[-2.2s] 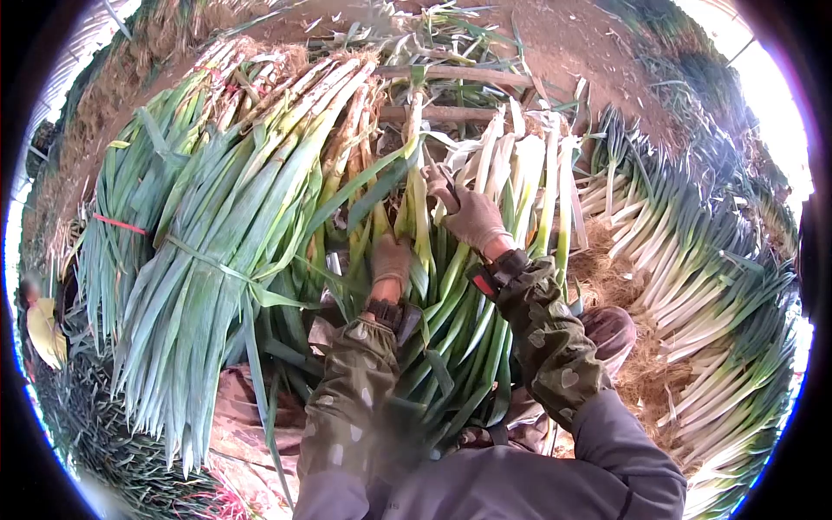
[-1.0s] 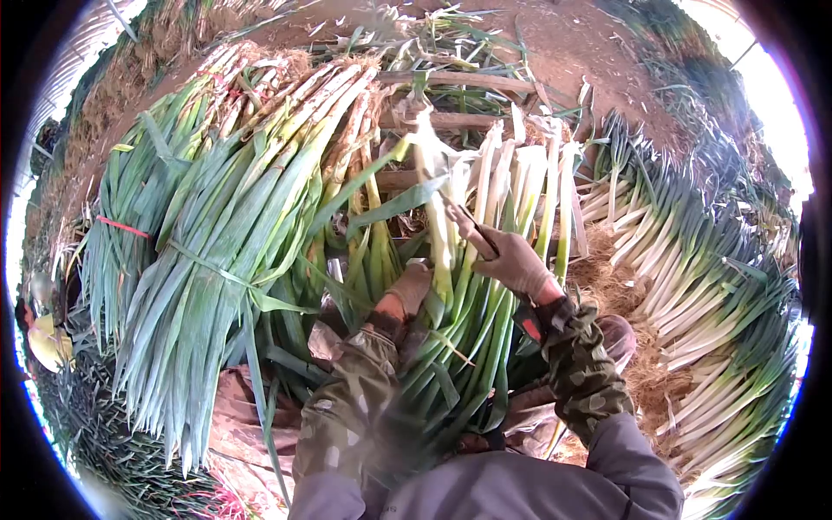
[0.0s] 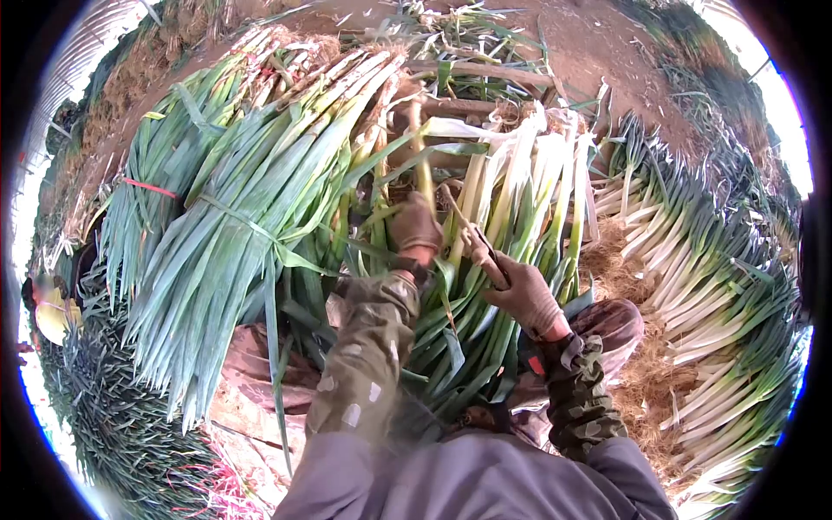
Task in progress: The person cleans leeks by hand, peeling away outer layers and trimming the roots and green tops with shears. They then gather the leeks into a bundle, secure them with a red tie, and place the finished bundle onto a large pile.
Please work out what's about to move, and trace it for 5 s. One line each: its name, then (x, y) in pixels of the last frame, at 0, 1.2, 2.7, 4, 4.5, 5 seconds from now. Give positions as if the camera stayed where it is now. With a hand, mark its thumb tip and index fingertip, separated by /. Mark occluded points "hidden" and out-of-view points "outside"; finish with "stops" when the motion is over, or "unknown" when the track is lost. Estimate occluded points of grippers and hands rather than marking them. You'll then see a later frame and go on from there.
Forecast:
metal shears: (474, 242) (456, 229) (489, 179) (468, 280) (451, 316) (439, 289)
bunch of white-stemmed leeks: hidden hidden hidden (425, 236) (422, 257) (415, 252)
single leek: (422, 175) (431, 182) (453, 183) (457, 189) stops
left hand: (431, 213)/(418, 205) (424, 205)/(415, 204) (453, 211)/(444, 212) (441, 284)/(413, 259) (433, 283)/(408, 265) (429, 281)/(403, 267)
right hand: (487, 290)/(488, 257) (463, 249)/(476, 239) (493, 217)/(497, 199) (476, 331)/(483, 291) (461, 363)/(471, 328) (456, 329)/(465, 303)

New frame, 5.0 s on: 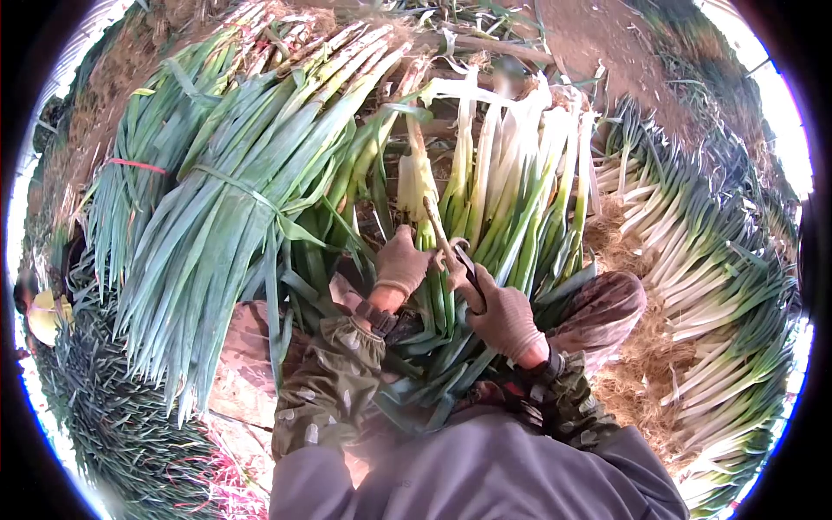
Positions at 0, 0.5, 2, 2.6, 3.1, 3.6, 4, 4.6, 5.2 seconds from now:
metal shears: (452, 257) (442, 198) (468, 299) (452, 199) (456, 265) (443, 165) (501, 296) (499, 305) (497, 313)
bunch of white-stemmed leeks: (424, 221) (423, 214) (415, 228) (422, 222) (423, 228) (426, 224) (427, 223) (461, 193) (497, 215)
left hand: (439, 250)/(411, 237) (438, 251)/(411, 235) (427, 276)/(405, 245) (439, 282)/(425, 257) (444, 280)/(437, 257) (444, 286)/(438, 263) (442, 291)/(435, 259) (423, 141)/(427, 164) (411, 126)/(388, 122)
right hand: (471, 299)/(479, 272) (450, 226)/(464, 208) (492, 351)/(495, 309) (467, 246)/(473, 224) (482, 311)/(483, 277) (451, 193)/(459, 194) (512, 338)/(524, 289) (452, 200)/(457, 212) (516, 263)/(522, 258)

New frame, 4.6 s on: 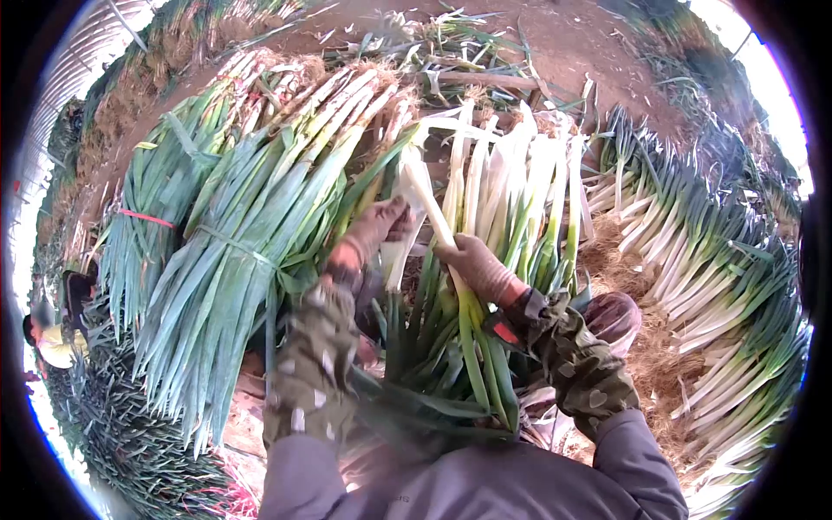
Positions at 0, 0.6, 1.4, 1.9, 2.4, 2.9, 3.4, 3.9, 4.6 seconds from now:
bunch of white-stemmed leeks: (445, 240) (480, 259) (620, 276) (571, 213) (491, 192) (483, 201) (488, 210) (488, 204) (550, 256)
single leek: (455, 182) (455, 182) (455, 182) (450, 180) (470, 224) hidden hidden hidden hidden
bunch of peeled leek leaves: hidden (384, 214) (413, 178) (432, 202) (432, 202) (432, 202) hidden hidden (403, 170)
left hand: (404, 195)/(412, 214) (394, 178)/(374, 174) (416, 126)/(405, 100) (454, 191)/(447, 187) (460, 215)/(463, 220) (461, 208)/(464, 214) (471, 196)/(467, 171) (470, 190)/(467, 183) (373, 76)/(361, 78)
right hand: (436, 248)/(443, 258) (498, 306)/(506, 299) (605, 328)/(608, 321) (550, 242)/(548, 237) (473, 207)/(479, 196) (469, 221)/(470, 213) (475, 226)/(472, 218) (474, 218)/(470, 205) (532, 277)/(526, 281)

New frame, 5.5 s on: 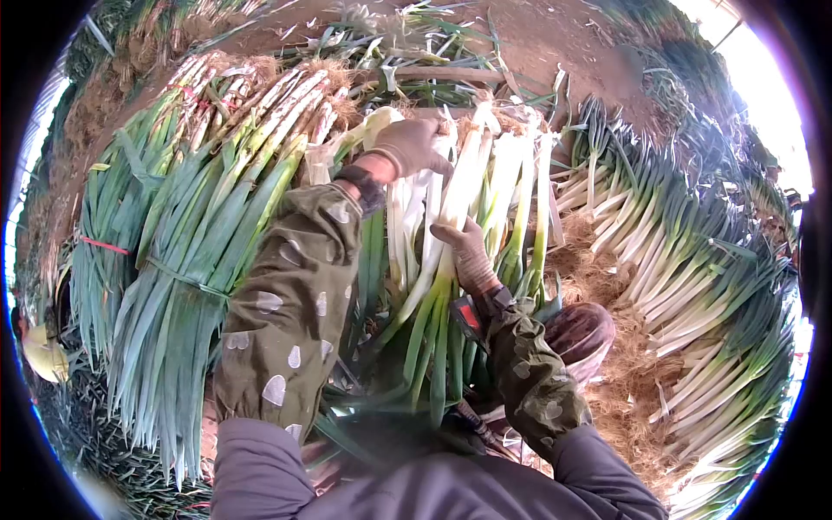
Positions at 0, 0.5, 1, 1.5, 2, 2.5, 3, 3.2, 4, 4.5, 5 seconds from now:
bunch of white-stemmed leeks: (454, 224) (478, 249) (451, 237) (466, 251) (484, 239) (483, 289) (496, 280) (490, 282) (437, 346) hidden (657, 467)
left hand: (442, 171)/(434, 135) (302, 43)/(290, 47) (446, 158)/(427, 139) (362, 48)/(361, 49) (492, 207)/(486, 214) (476, 107)/(476, 92) outside outside outside/(481, 20) (639, 128)/(531, 38) (652, 408)/(697, 339)
right hand: (434, 224)/(435, 216) (457, 256)/(461, 245) (421, 248)/(431, 234) (445, 258)/(446, 243) (448, 245)/(453, 215) (429, 292)/(440, 235) (420, 276)/(423, 252) (436, 280)/(437, 256) (399, 285)/(397, 216) unknown

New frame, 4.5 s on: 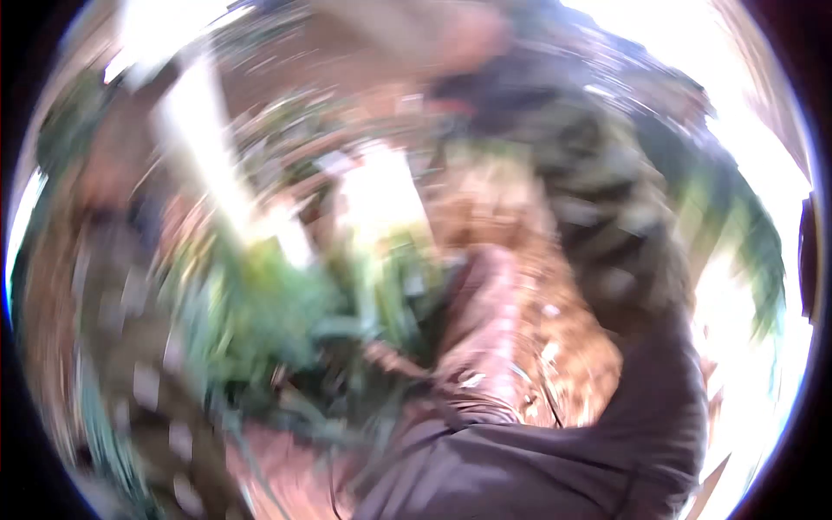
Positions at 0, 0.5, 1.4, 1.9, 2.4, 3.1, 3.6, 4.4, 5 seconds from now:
bunch of white-stemmed leeks: (205, 149) (455, 257) (725, 316) (662, 230) hidden hidden hidden hidden hidden
slender leek with roots: hidden hidden hidden hidden hidden (318, 230) (309, 255) (308, 281) (325, 271)
bunch of peeled leek leaves: (263, 245) (263, 245) (263, 245) (284, 269) (260, 262) (296, 273) (295, 276) (283, 287) (270, 272)
left hand: (234, 146)/(237, 136) (430, 232)/(445, 178) (324, 335)/(326, 320) (328, 302)/(318, 303) (255, 275)/(261, 272) (312, 302)/(307, 305) (288, 235)/(264, 208) (259, 236)/(263, 229) (254, 240)/(249, 222)
right hand: (311, 83)/(306, 37) (420, 94)/(411, 82) (678, 263)/(688, 263) (603, 205)/(605, 191) (308, 266)/(307, 267) (310, 258)/(318, 253) (304, 296)/(309, 288) (304, 270)/(302, 283) (320, 258)/(315, 265)

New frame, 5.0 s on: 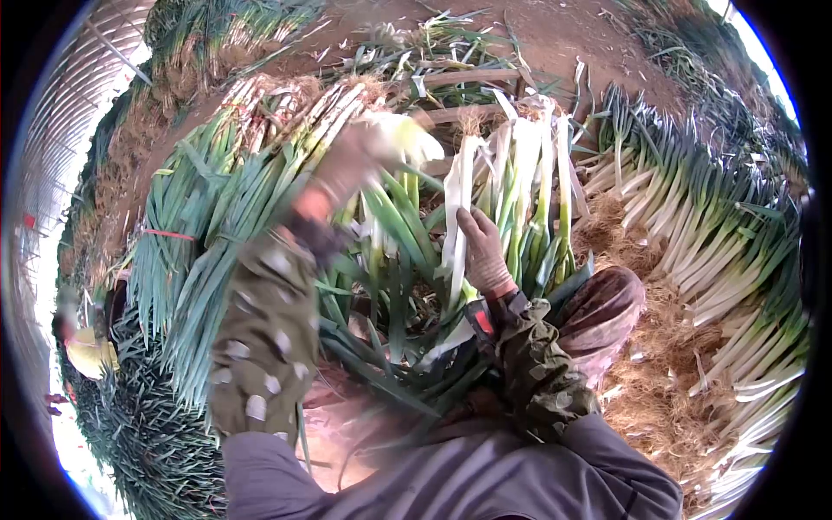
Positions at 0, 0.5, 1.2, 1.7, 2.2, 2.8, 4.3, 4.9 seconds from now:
slender leek with roots: (462, 227) (457, 234) (487, 227) (511, 213) (490, 223) (592, 227) (571, 180) (643, 189)
bunch of peeled leek leaves: (390, 195) (407, 224) (394, 213) (434, 200) (462, 181) (237, 71) hidden hidden
left hand: (394, 168)/(393, 143) (445, 219)/(448, 209) (413, 225)/(370, 201) (431, 209)/(421, 189) (472, 208)/(474, 161) outside (532, 236)/(522, 222) (582, 241)/(585, 222)
right hand: (462, 211)/(452, 215) (451, 243)/(448, 241) (473, 228)/(462, 233) (501, 202)/(488, 214) (480, 219)/(468, 236) (650, 186)/(617, 186) (721, 90)/(713, 94) (701, 197)/(690, 155)

